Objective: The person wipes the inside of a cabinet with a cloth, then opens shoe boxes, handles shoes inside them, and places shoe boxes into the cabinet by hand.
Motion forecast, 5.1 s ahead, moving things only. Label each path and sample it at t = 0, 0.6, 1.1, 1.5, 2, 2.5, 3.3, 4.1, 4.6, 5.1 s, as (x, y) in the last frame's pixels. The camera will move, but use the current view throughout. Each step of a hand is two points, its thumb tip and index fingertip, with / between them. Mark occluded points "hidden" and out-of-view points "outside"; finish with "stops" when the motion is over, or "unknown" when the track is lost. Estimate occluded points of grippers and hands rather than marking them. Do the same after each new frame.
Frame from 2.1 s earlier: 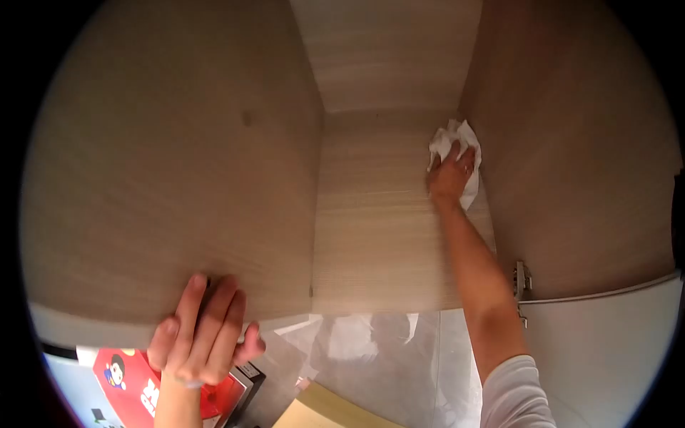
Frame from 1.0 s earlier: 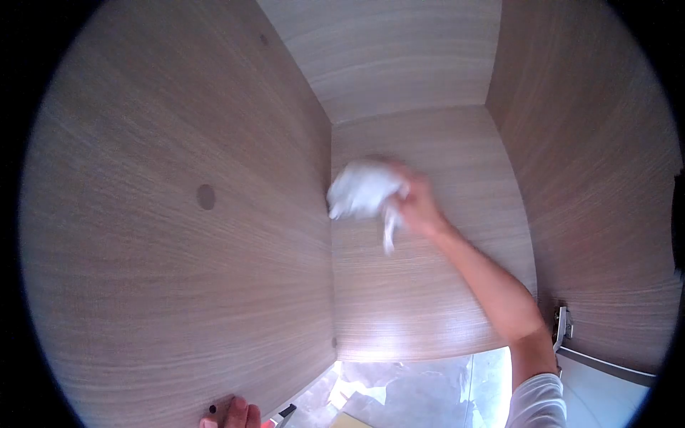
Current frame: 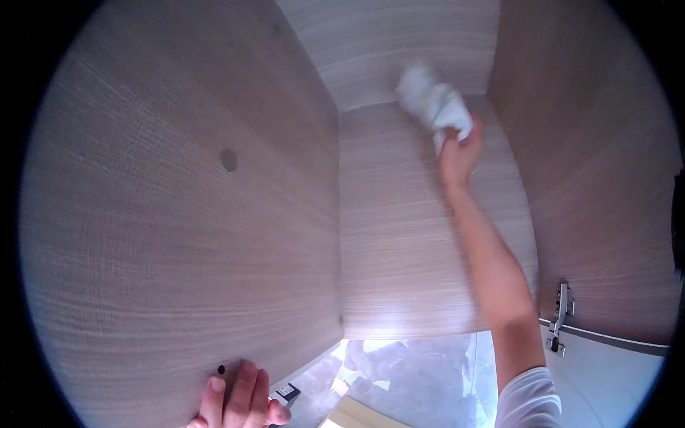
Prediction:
white cloth: (437, 104) (353, 153) (367, 399) outside (414, 389) (330, 316) (331, 422) (525, 290) (562, 323) outside
left hand: (268, 387)/(259, 363) (267, 393)/(249, 362) (263, 402)/(252, 386) (258, 401)/(247, 399) (257, 399)/(245, 397) (260, 396)/(248, 394) (260, 399)/(249, 397) (260, 402)/(245, 393) (258, 401)/(247, 396) outside/(262, 425)
right hand: (445, 126)/(459, 111) (358, 155)/(350, 147) (397, 319)/(382, 304) (398, 365)/(381, 361) (456, 315)/(458, 275) (335, 284)/(334, 251) (372, 370)/(353, 350) (513, 301)/(515, 281) (550, 328)/(555, 305) outside

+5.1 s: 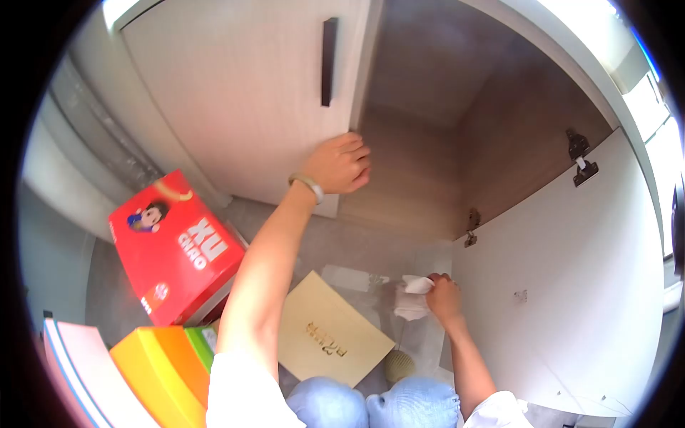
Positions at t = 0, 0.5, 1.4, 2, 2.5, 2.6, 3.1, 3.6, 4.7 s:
white cloth: (413, 297) (419, 323) (425, 353) stops
beige shoe box with gold lettering: (330, 336) (330, 336) (323, 339) (343, 316) (342, 329) (342, 325) (336, 327) (333, 329) (322, 368)
gray-brown sneaker: hidden hidden hidden hidden (376, 323) (376, 323) (369, 306) (368, 311) (343, 347)
left hand: (365, 169)/(361, 166) (350, 292)/(352, 283) (315, 383)/(303, 394) (332, 362)/(310, 352) (314, 368)/(276, 356) (302, 369)/(262, 365) (302, 361)/(304, 342) (315, 359)/(309, 350) (305, 357)/(338, 338)
right hand: (433, 289)/(427, 282) (379, 308)/(378, 299) (364, 325)/(369, 327) (383, 306)/(387, 312) (389, 302)/(373, 308) (389, 293)/(381, 292) (352, 309)/(349, 290) (384, 320)/(393, 312) (388, 327)/(381, 303)

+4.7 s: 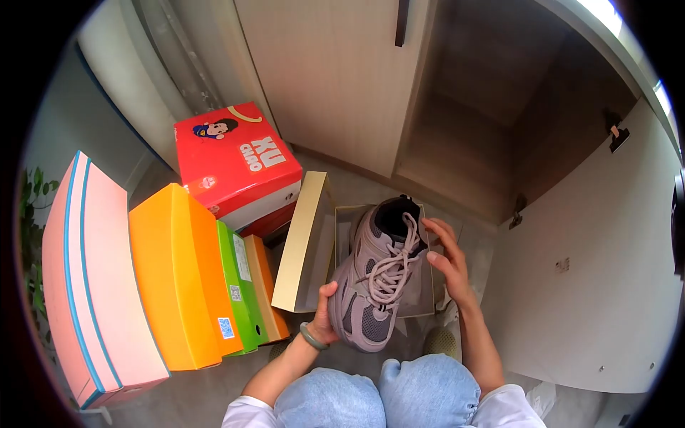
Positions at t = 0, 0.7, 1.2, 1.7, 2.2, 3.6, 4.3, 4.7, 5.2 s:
beige shoe box with gold lettering: (340, 255) (340, 255) (340, 255) (340, 255) (340, 255) (340, 255) (340, 255) (378, 248) (386, 253)
gray-brown sneaker: (377, 274) (384, 246) (380, 269) (380, 267) (381, 264) (449, 241) (394, 252) (394, 258) (400, 255)
gray-brown sneaker: hidden hidden hidden hidden hidden (347, 249) (353, 257) (361, 258) hidden
left hand: (332, 278)/(371, 275) (388, 294)/(361, 257) (351, 281)/(380, 282) (346, 294)/(371, 291) (346, 275)/(375, 275) (385, 291)/(382, 263) (410, 298)/(379, 260) (341, 262)/(340, 231) (377, 285)/(380, 238)
right hand: (429, 256)/(426, 232) (422, 249)/(421, 266) (415, 275)/(415, 263) (412, 284)/(416, 266) (406, 315)/(408, 289) (500, 219)/(484, 206) (398, 252)/(401, 241) (389, 277)/(393, 254) (419, 249)/(409, 249)

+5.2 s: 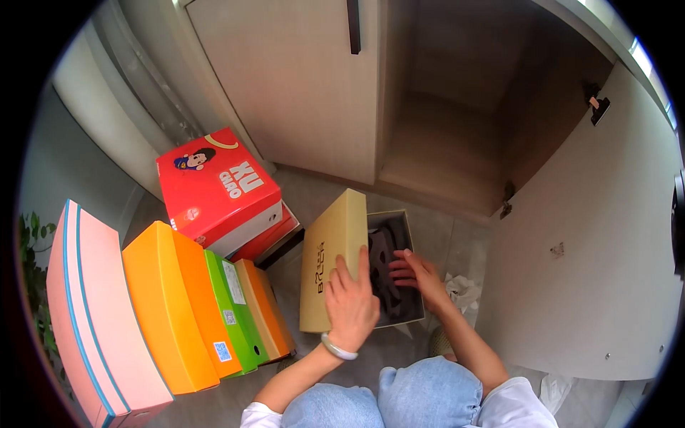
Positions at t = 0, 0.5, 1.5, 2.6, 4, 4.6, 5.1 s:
beige shoe box with gold lettering: (358, 267) (371, 268) (372, 271) (416, 245) (334, 261) hidden hidden
pink shoe box with blue trim: (101, 316) (101, 316) (101, 316) (101, 316) (87, 334) (242, 302) (341, 249)
left hand: (366, 295)/(361, 249) (334, 285)/(313, 272) (335, 287)/(346, 286) (358, 285)/(356, 267) unknown
right hand: (405, 254)/(396, 255) (406, 273)/(416, 270) (419, 278)/(414, 279) (459, 300)/(455, 278) (341, 301)/(337, 291) (485, 218)/(383, 211) (409, 231)/(393, 228)

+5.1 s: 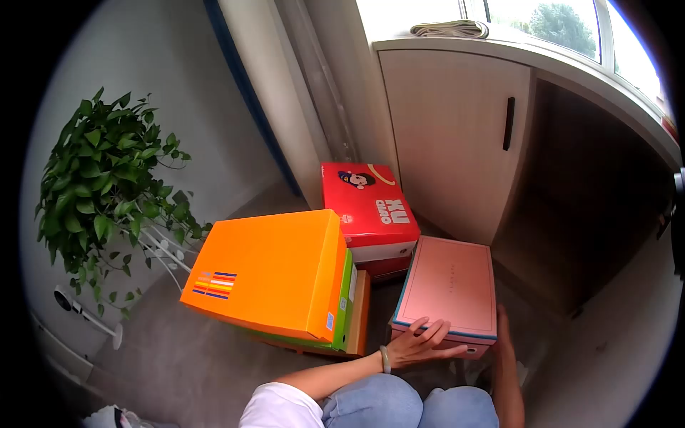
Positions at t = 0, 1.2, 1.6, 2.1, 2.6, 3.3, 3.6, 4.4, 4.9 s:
pink shoe box with blue trim: (449, 291) (401, 333) stops
red shoe box with cartoon figure: (368, 208) (426, 246) (448, 268) (452, 257) (440, 267) (462, 265) stops
orange shoe box: (270, 274) (270, 274) (270, 274) (270, 274) (270, 274) (269, 276) (276, 276) (260, 249) (259, 265)
white, purple and turquoise running shoe: hidden hidden hidden hidden hidden hidden hidden (282, 251) (248, 222)
left hand: (441, 342)/(465, 348) (418, 324)/(401, 300) (429, 292)/(417, 231) (440, 334)/(450, 316) (435, 332)/(444, 299) (182, 305)/(193, 296) (164, 325)/(177, 301) (247, 275)/(235, 244) (180, 198)/(189, 193)
right hand: (499, 300)/(488, 295) (500, 257)/(492, 252) (513, 293)/(533, 263) (532, 234)/(528, 231) (515, 272)/(513, 254) (333, 307)/(328, 314) (393, 278)/(369, 271) (348, 316)/(344, 287) (357, 308)/(355, 275)

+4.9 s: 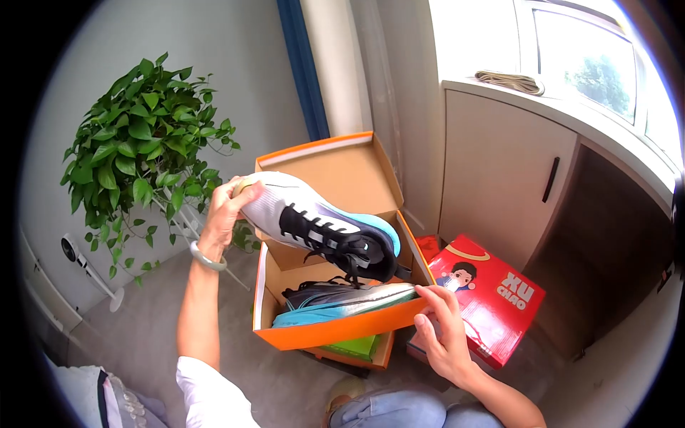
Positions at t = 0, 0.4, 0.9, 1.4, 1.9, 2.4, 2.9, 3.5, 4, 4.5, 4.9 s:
orange shoe box: (334, 267) (345, 268) (345, 268) (345, 268) (345, 268) (345, 268) (345, 268) (335, 263) (337, 256) (351, 278) (350, 282)
white, purple and turquoise running shoe: (321, 225) (442, 304) (491, 282) (510, 291) (497, 280) (468, 298) (377, 215) (342, 258) (336, 258) hidden hidden
left hand: (259, 186)/(263, 183) (379, 189)/(385, 204) (483, 238)/(473, 215) (453, 361)/(477, 355) (412, 309)/(417, 302) (410, 289)/(434, 220) (332, 254)/(344, 184) (307, 287)/(327, 244) (259, 215)/(269, 217) (214, 232)/(242, 231) (266, 294)/(282, 291)
right hand: (418, 319)/(420, 289) (494, 290)/(441, 298) (516, 305)/(481, 287) (506, 336)/(472, 303) (496, 339)/(507, 273) (511, 316)/(465, 302) (464, 244)/(429, 242) (407, 316)/(400, 305) (410, 314)/(403, 303) (474, 271)/(466, 257) (429, 285)/(422, 280)

